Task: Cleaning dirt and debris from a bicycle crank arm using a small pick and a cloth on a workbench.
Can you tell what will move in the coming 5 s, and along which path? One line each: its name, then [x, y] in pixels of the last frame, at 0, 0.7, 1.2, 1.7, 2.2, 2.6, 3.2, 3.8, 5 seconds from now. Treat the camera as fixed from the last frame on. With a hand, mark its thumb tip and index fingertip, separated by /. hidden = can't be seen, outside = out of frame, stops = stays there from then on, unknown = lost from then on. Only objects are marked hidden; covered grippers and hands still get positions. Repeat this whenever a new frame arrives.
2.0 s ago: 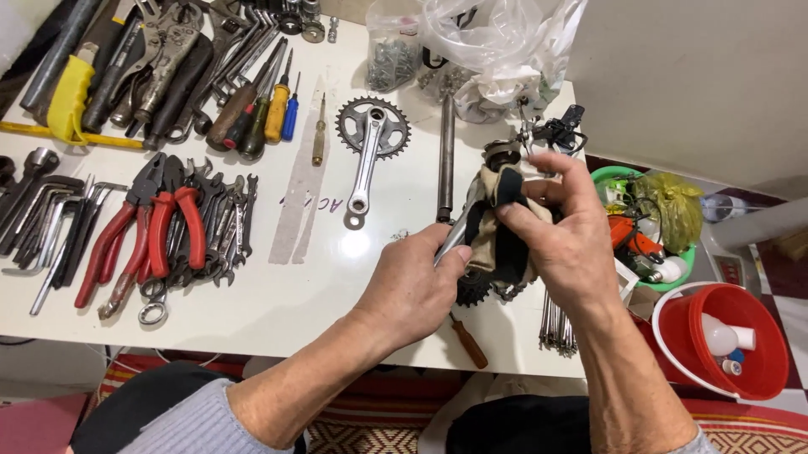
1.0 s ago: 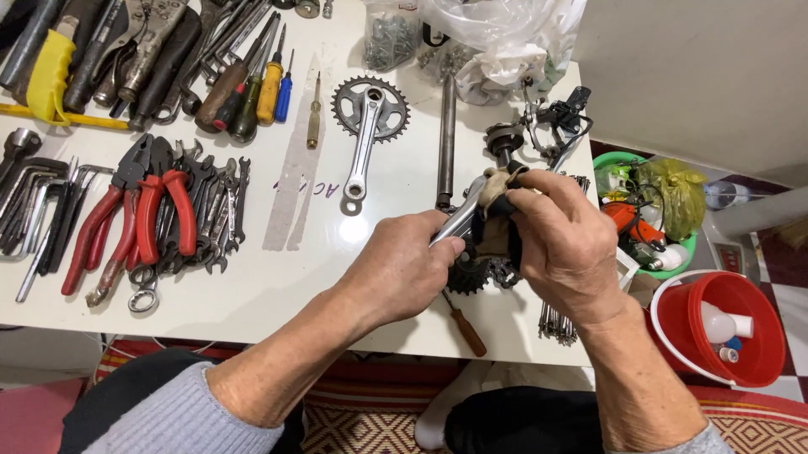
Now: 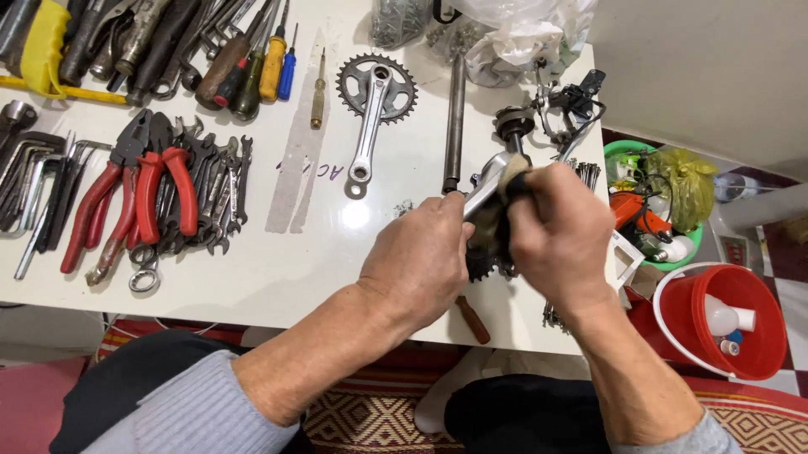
silver crank arm without chainring: [467, 208] [448, 217] [463, 218] [457, 215] [455, 215] [466, 218] [446, 218] [457, 201] [445, 214]
black and beige cloth: [499, 212] [488, 220] [505, 236] [491, 238] [536, 207] [505, 209] [498, 203] [491, 232] [497, 207]
left hand: [464, 225]/[462, 220] [462, 219]/[465, 226] [460, 234]/[460, 220] [451, 229]/[450, 225] [454, 226]/[454, 200] [458, 228]/[463, 205] [453, 224]/[462, 214] [446, 217]/[457, 188] [451, 219]/[464, 205]
right hand: [527, 196]/[524, 187] [488, 197]/[495, 171] [519, 195]/[523, 193] [508, 198]/[518, 198] [567, 163]/[568, 159] [526, 167]/[526, 155] [489, 199]/[499, 176] [497, 197]/[502, 169] [500, 188]/[499, 168]

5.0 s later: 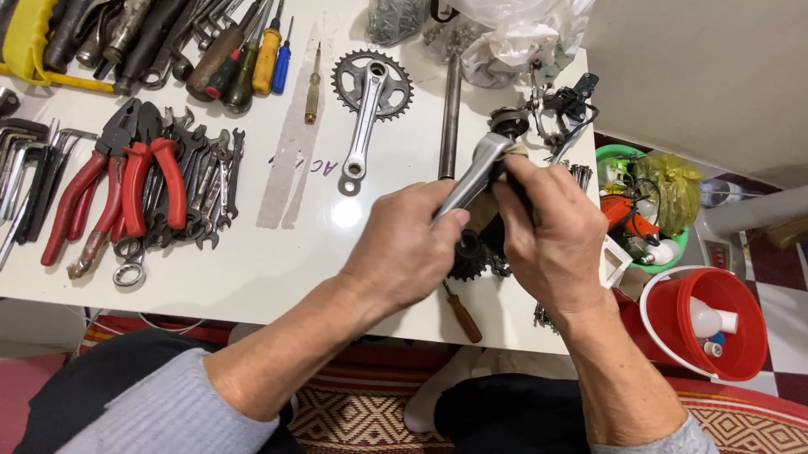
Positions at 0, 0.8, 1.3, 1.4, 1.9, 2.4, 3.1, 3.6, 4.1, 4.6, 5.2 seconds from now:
silver crank arm without chainring: [447, 207] [442, 217] [441, 255] [442, 255] [441, 257] [446, 261] [434, 171] [459, 176] [474, 142] [435, 106] [426, 96]
black and beige cloth: [499, 202] [512, 219] [508, 227] [508, 227] [508, 228] [502, 221] [445, 246] [479, 234] [482, 224] [450, 158] [454, 159]
left hand: [453, 212]/[466, 199] [458, 217]/[462, 220] [459, 221]/[476, 243] [459, 222]/[474, 246] [462, 230]/[472, 246] [473, 240]/[484, 252] [432, 135]/[446, 155] [474, 156]/[481, 171] [482, 120]/[467, 141] [386, 137]/[359, 121] [378, 150]/[360, 141]
right hand: [502, 182]/[502, 163] [534, 176]/[528, 161] [523, 185]/[516, 171] [524, 186]/[515, 172] [521, 188]/[514, 173] [511, 174]/[504, 165] [435, 233]/[438, 195] [464, 213]/[484, 175] [473, 178]/[478, 178] [433, 127]/[447, 131] [417, 138]/[434, 118]

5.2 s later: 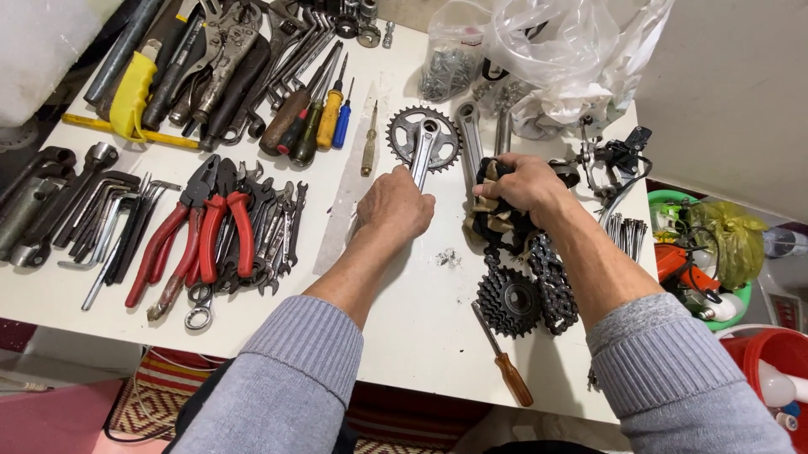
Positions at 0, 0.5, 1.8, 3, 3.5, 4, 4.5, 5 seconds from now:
black and beige cloth: [499, 212] [494, 216] [524, 194] [428, 278] [512, 314] [541, 305] [511, 350] [527, 356]
black freewheel sprocket cluster: [510, 300] [510, 300] [510, 300] hidden [499, 295] [528, 287] [539, 285] [539, 285]
dark bicycle chain: [549, 284] [549, 284] [549, 284] [549, 284] [549, 284] [551, 257] [566, 266] [566, 266]
left hand: [424, 202]/[406, 192] [414, 201]/[403, 192] [426, 195]/[409, 195] [418, 198]/[404, 196] [423, 203]/[403, 195] [421, 202]/[401, 196] [419, 203]/[404, 199] [427, 191]/[449, 183]
right hand: [463, 192]/[479, 172] [481, 184]/[481, 174] [513, 172]/[521, 168] [428, 275]/[430, 260] [506, 324]/[497, 276] [533, 310]/[539, 256] [488, 369]/[504, 323] [518, 376]/[520, 314]

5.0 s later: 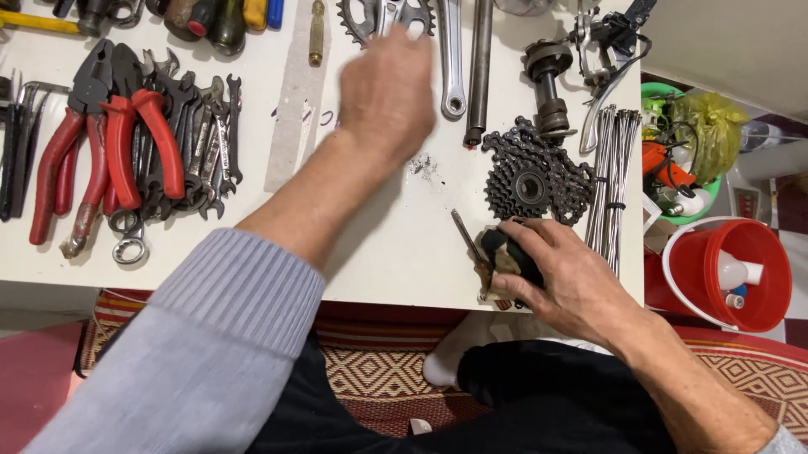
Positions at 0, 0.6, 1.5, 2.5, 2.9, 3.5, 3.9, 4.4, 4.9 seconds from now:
black and beige cloth: [508, 261] [509, 260] [453, 248] [457, 221] [468, 221] [479, 208] [493, 226] stops
silver crank arm with chainring: [385, 25] [385, 25] [385, 25] [385, 25] [385, 25] [387, 42] [386, 66] [382, 119] [380, 107]
amber-handled screwdriver pick: [477, 257] [471, 254] [403, 252] [443, 232] [459, 256] [459, 256] [500, 240] [518, 228] [487, 247]
left hand: [392, 81]/[419, 69] [493, 307]/[489, 279] [449, 313]/[432, 276] [463, 286]/[461, 264] [424, 133]/[408, 132] [402, 83]/[376, 82] [411, 108]/[374, 103] [394, 175]/[369, 154] [401, 220]/[422, 170]
right hand: [499, 282]/[501, 219] [517, 273]/[507, 251] [487, 260]/[477, 243] [489, 242]/[480, 231] [477, 246]/[453, 247] [467, 242]/[452, 236] [509, 217]/[502, 214] [484, 230]/[501, 216] [462, 233]/[481, 231]

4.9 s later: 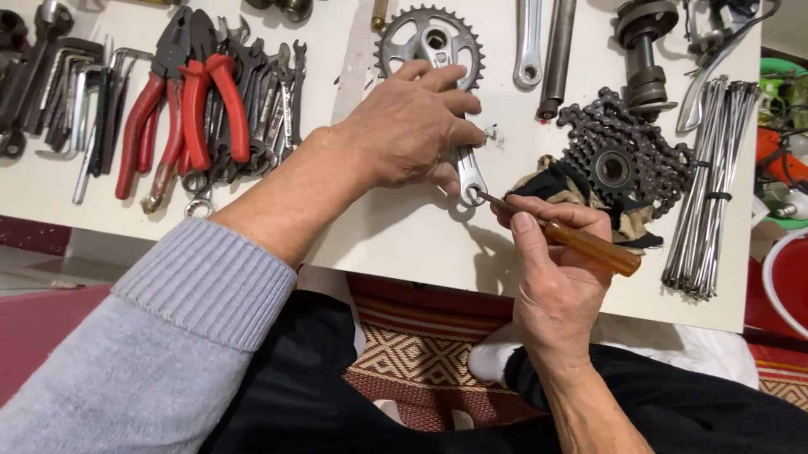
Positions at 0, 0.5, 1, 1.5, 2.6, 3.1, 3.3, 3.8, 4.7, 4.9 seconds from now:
black and beige cloth: [566, 195] [566, 195] [566, 195] [566, 195] [566, 195] [562, 206] [520, 204] stops
silver crank arm with chainring: [439, 76] [433, 83] [416, 97] [400, 152] [389, 167] [352, 171] [349, 173] [352, 175] stops
amber-handled screwdriver pick: [555, 231] [575, 222] [628, 221] [567, 221] [656, 192] [678, 193] [573, 197] [569, 161] [542, 188] [543, 189]
left hand: [454, 200]/[480, 147] [472, 209]/[477, 153] [471, 176]/[474, 153] [502, 198]/[478, 175] [477, 200]/[451, 185] [448, 188]/[428, 167] [444, 194]/[427, 164] [448, 183]/[426, 163] [448, 183]/[427, 173] [446, 184]/[425, 175]
right hand: [524, 215]/[546, 213] [545, 210]/[565, 210] [606, 221]/[615, 217] [546, 232]/[567, 216] [621, 187]/[624, 182] [639, 178]/[651, 173] [533, 196]/[540, 180] [532, 161]/[552, 160] [515, 180]/[539, 178] [518, 179]/[539, 179]

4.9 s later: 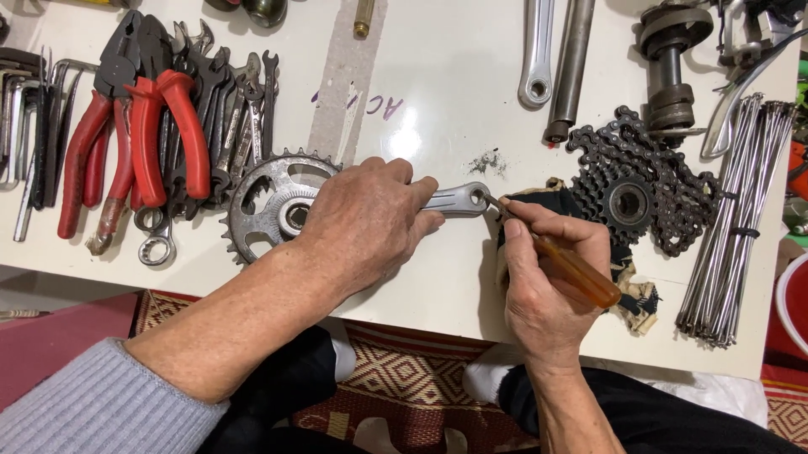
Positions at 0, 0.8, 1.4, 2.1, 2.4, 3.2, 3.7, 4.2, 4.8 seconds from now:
amber-handled screwdriver pick: [547, 248] [565, 211] [570, 204] [570, 209] [569, 209] [566, 213] [562, 219] [567, 205] [572, 193]
right hand: [518, 223]/[543, 226] [524, 193]/[539, 196] [527, 190]/[539, 192] [528, 194]/[535, 199] [525, 194]/[530, 202] [527, 194]/[547, 206] [523, 196]/[539, 204] [526, 191]/[550, 188] [530, 182]/[550, 185]

